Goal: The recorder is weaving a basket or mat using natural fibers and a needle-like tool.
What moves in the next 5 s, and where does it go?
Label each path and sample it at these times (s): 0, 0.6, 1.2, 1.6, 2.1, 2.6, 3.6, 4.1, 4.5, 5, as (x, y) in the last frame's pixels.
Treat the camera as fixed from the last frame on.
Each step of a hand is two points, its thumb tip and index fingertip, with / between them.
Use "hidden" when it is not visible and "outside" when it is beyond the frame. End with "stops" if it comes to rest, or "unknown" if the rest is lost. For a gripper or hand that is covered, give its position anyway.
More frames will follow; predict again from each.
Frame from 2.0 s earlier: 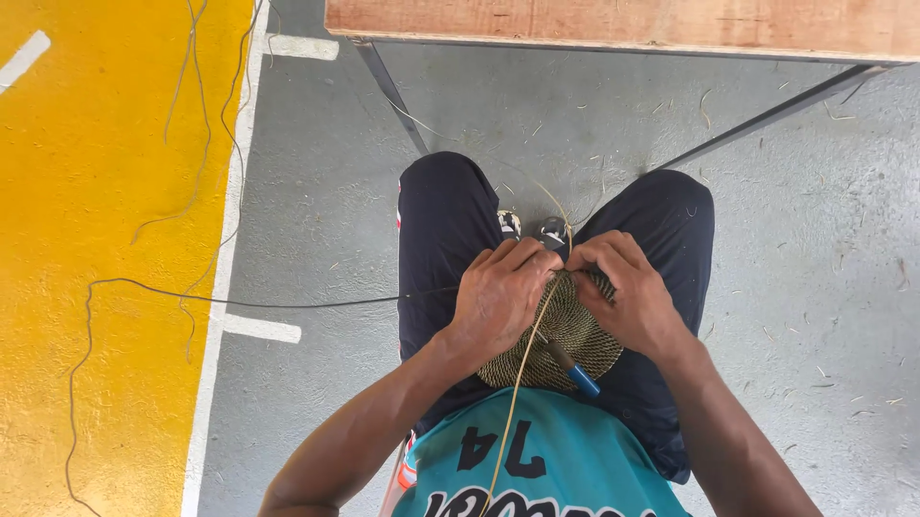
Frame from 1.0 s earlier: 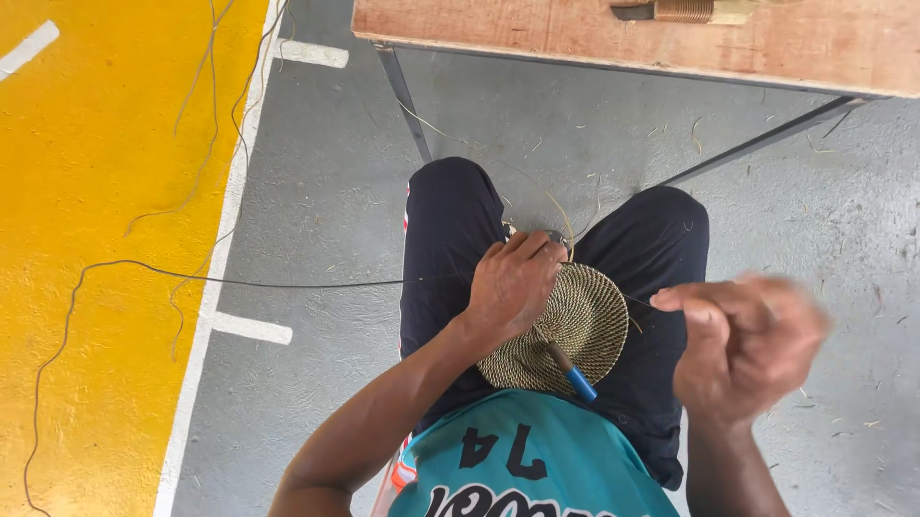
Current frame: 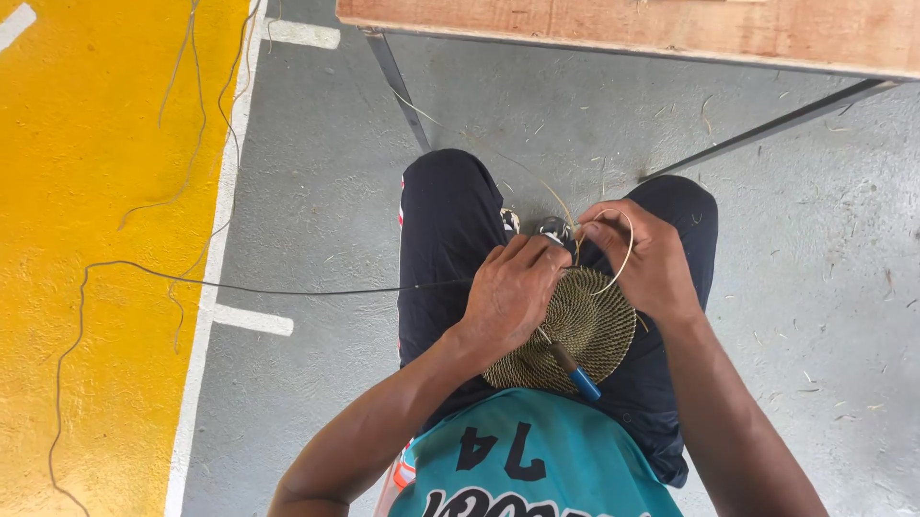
pale weaving fiber strand: (628, 251) (649, 248) (637, 246) (633, 237) (635, 257) (593, 269) (618, 306) (636, 313) (625, 190) (610, 155)
left hand: (559, 272)/(558, 261) (561, 272)/(557, 258) (565, 272)/(559, 258) (558, 267)/(555, 258) (555, 263)/(552, 253) (555, 262)/(548, 257) (558, 266)/(547, 263) (562, 266)/(550, 265) (554, 267)/(553, 254) (543, 261)/(548, 252)
right hand: (588, 225)/(586, 216) (580, 246)/(577, 235) (575, 253)/(570, 232) (617, 257)/(621, 235) (569, 327)/(569, 299) (545, 352)/(554, 307) (584, 375)/(581, 360) (602, 409)/(594, 393) (648, 347)/(651, 327) (560, 271)/(559, 262)

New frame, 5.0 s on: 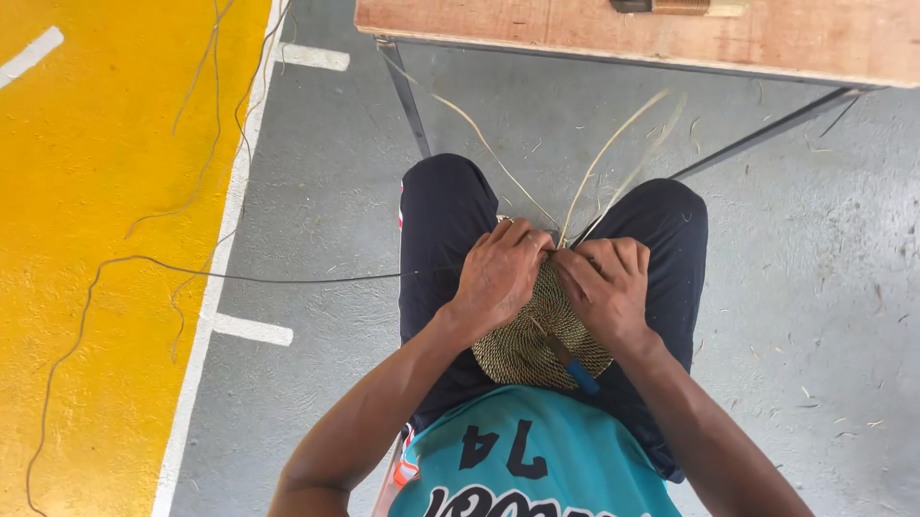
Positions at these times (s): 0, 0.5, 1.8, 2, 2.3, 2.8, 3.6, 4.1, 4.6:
pale weaving fiber strand: (604, 151) (526, 311) (508, 379) (506, 378) (509, 367) (510, 371) (503, 371) (538, 334) (525, 353)
pale fiber offcut: hidden hidden (627, 160) (681, 106) (784, 95) stops
long dark fiber strand: (216, 276) (210, 275) (193, 272) (203, 273) (209, 274) (227, 269) (221, 279) (233, 282) (231, 283)
right hand: (557, 263)/(557, 252) (615, 389)/(617, 381) (727, 25)/(709, 46) outside (625, 252)/(633, 239) (575, 283)/(572, 283) (550, 321)/(541, 309) (542, 399)/(532, 405) (576, 264)/(575, 247)

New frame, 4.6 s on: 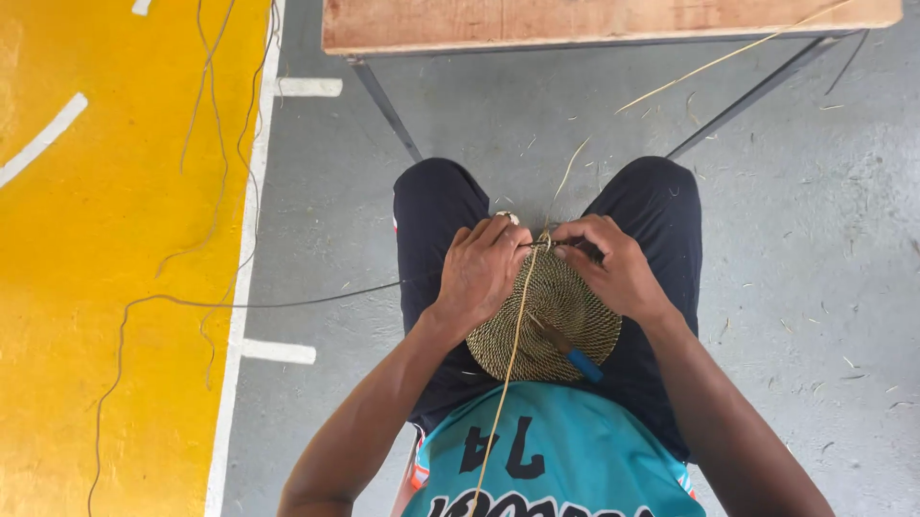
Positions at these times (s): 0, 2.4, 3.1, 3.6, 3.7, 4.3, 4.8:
pale weaving fiber strand: (515, 352) (871, 170) (497, 346) (537, 316) (590, 338) (676, 370) (667, 298)
right hand: (557, 259)/(554, 242) outside/(847, 98) (584, 227)/(582, 218) (571, 223)/(565, 216) (551, 223)/(547, 216) (545, 238)/(540, 239) (553, 240)/(549, 249)

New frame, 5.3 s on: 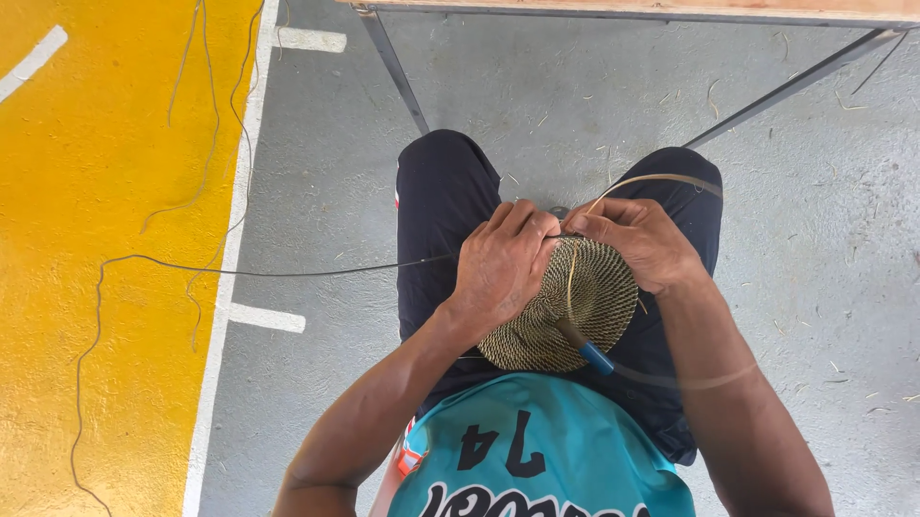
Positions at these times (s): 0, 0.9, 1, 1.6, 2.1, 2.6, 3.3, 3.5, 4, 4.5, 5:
pale weaving fiber strand: (690, 181) (736, 346) (710, 276) (636, 128) (549, 269) (538, 320) (584, 221) (646, 200) (578, 236) (646, 210) (641, 201)
long dark fiber strand: (223, 271) (210, 269) (208, 269) (211, 265) (216, 264) (218, 269) (200, 266) (204, 269) (207, 266) (211, 264) (211, 259)
left hand: (556, 243)/(547, 234) (561, 249)/(554, 237) (560, 249)/(555, 236) (547, 231)/(547, 223) (550, 226)/(545, 218) (550, 227)/(543, 226) (541, 233)/(544, 222) (555, 230)/(543, 206) (547, 221)/(543, 216) (545, 230)/(541, 220) (549, 231)/(544, 222)
right hand: (578, 223)/(571, 228) (574, 230)/(566, 230) (571, 231)/(566, 230) (563, 244)/(568, 233) (526, 373)/(538, 334) (525, 384)/(507, 380) (571, 171)/(566, 158) (612, 151)/(615, 143) (559, 206)/(562, 195) (568, 204)/(566, 202) (569, 210)/(562, 205)

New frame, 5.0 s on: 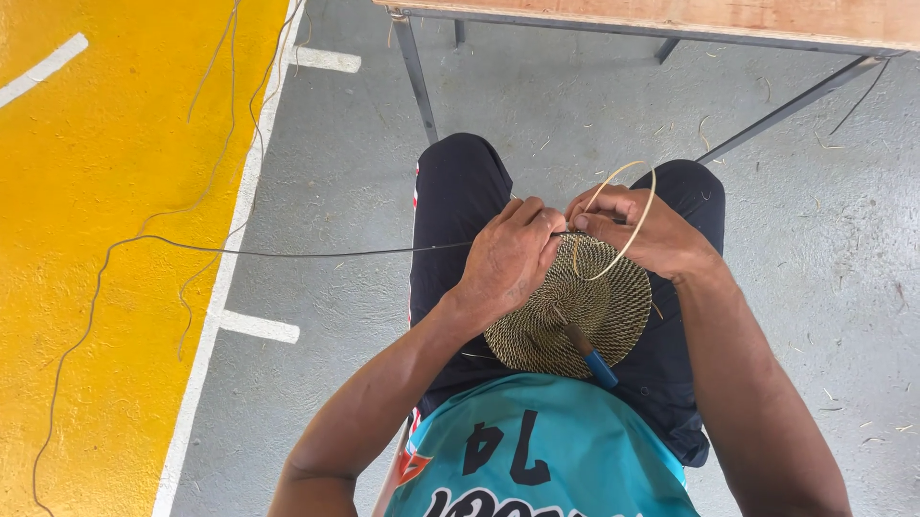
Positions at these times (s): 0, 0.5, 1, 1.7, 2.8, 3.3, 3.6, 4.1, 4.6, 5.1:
pale weaving fiber strand: (644, 215) (637, 212) (631, 212) (558, 216) (585, 204) (598, 120) (595, 154) (592, 114) (662, 145) (681, 212)
left hand: (557, 241)/(553, 233) (560, 244)/(554, 237) (558, 246)/(554, 238) (561, 237)/(555, 231) (549, 233)/(552, 224) (540, 232)/(546, 230) (540, 242)/(544, 231) (555, 245)/(554, 237) stops
right hand: (576, 223)/(568, 219) (575, 233)/(572, 231) (573, 232)/(571, 232) (574, 292)/(564, 285) (597, 287)/(599, 273) (561, 240)/(568, 232) (566, 250)/(570, 236) (566, 229)/(565, 226) (569, 234)/(564, 233) (570, 234)/(567, 241)

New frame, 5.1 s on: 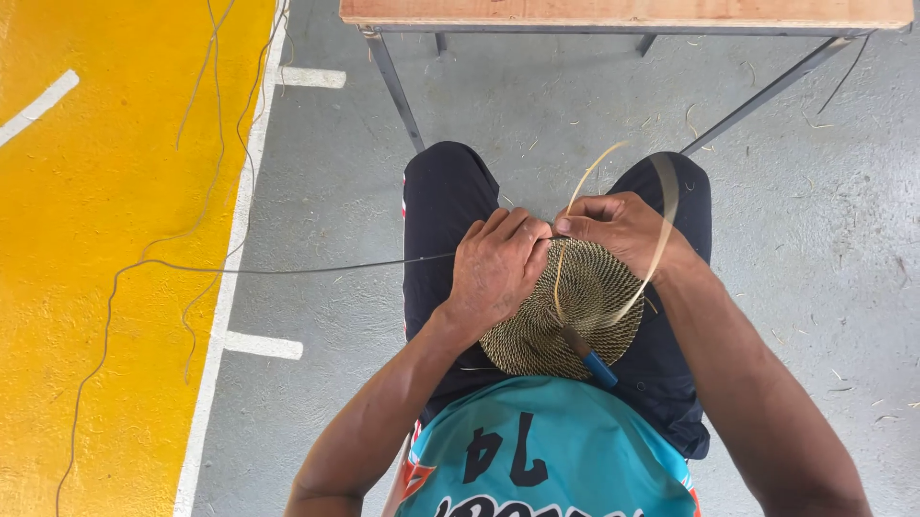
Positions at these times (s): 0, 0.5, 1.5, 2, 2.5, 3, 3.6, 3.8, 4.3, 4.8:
round woven fiber mat: (562, 309) (555, 309) (559, 303) (563, 305) (563, 311) (555, 293) (575, 268) (576, 266) (577, 271) (571, 266)
blue-handled awl: (588, 356) (588, 356) (588, 356) (588, 356) (588, 356) (577, 327) (552, 296) (551, 293) (554, 295) (547, 285)
pale weaving fiber strand: (668, 201) (625, 117) (571, 232) (584, 215) (566, 224) (536, 280) (553, 349) (558, 346) (451, 327) (509, 332)
long dark fiber strand: (230, 271) (233, 273) (218, 270) (225, 268) (233, 271) (225, 317) (225, 338) (225, 346) (225, 343) (224, 363)
left hand: (546, 246)/(541, 241) (534, 235)/(540, 228) (535, 241)/(532, 229) (542, 242)/(536, 230) (541, 248)/(537, 235) (516, 233)/(507, 224) (523, 232)/(511, 219) (524, 233)/(513, 219) (524, 234)/(512, 223) (520, 230)/(504, 218)
right hand: (559, 230)/(557, 236) (556, 253)/(556, 243) (555, 205)/(550, 197) (556, 216)/(555, 222) (559, 224)/(557, 228) (570, 344)/(578, 305) (545, 269)/(543, 238) (548, 265)/(542, 238) (549, 264)/(538, 231) (542, 253)/(536, 229)

